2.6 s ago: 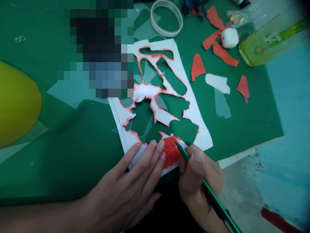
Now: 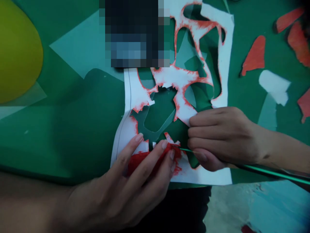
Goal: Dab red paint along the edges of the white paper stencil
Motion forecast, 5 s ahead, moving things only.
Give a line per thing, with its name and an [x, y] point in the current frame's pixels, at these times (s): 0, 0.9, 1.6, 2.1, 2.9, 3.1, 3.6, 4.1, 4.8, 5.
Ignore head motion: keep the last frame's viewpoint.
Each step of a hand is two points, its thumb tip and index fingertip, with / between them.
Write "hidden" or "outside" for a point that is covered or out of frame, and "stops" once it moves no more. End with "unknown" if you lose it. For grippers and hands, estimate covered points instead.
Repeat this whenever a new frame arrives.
green and black pen-like tool: [246, 168] [248, 168] [249, 169] [250, 170] [251, 170] [257, 169] outside [241, 222] [234, 222] [234, 222]
left hand: [154, 192]/[174, 166] [152, 192]/[173, 165] [152, 193]/[172, 166] [153, 191]/[171, 165] [152, 193]/[172, 165] [152, 193]/[174, 165] [155, 187]/[175, 160] stops
right hand: [192, 152]/[201, 154] [190, 152]/[207, 157] [192, 153]/[212, 159] [192, 151]/[218, 162] [195, 151]/[220, 163] [204, 157]/[218, 164] [218, 165]/[200, 181] [202, 156]/[193, 176] [199, 155]/[193, 178] [198, 156]/[195, 179]

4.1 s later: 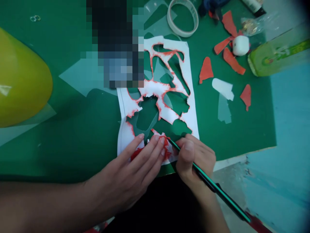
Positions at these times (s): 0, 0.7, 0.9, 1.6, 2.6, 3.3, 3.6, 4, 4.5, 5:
green and black pen-like tool: [208, 181] [205, 182] [205, 182] [205, 182] [205, 183] [207, 185] [207, 185] [207, 186] [208, 187] [208, 190]
right hand: [181, 143]/[178, 160] [180, 143]/[179, 161] [179, 143]/[180, 162] [178, 143]/[180, 163] [179, 146]/[181, 164] [179, 146]/[181, 165] [179, 147]/[183, 167] [180, 147]/[185, 168] [180, 149]/[182, 168] [180, 150]/[184, 170]

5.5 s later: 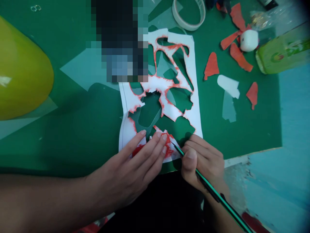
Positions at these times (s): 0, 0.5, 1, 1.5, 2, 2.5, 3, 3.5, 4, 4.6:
green and black pen-like tool: [212, 189] [212, 190] [242, 186] [219, 149] [207, 140] [202, 140] [203, 139] [203, 140] stops
right hand: [183, 149]/[186, 168] [188, 150]/[187, 169] [210, 153]/[202, 179] [176, 138]/[177, 147] [171, 141]/[185, 144] [171, 134]/[181, 144] [169, 136]/[180, 145] [172, 137]/[185, 144] [171, 139]/[185, 144] [172, 136]/[188, 143]

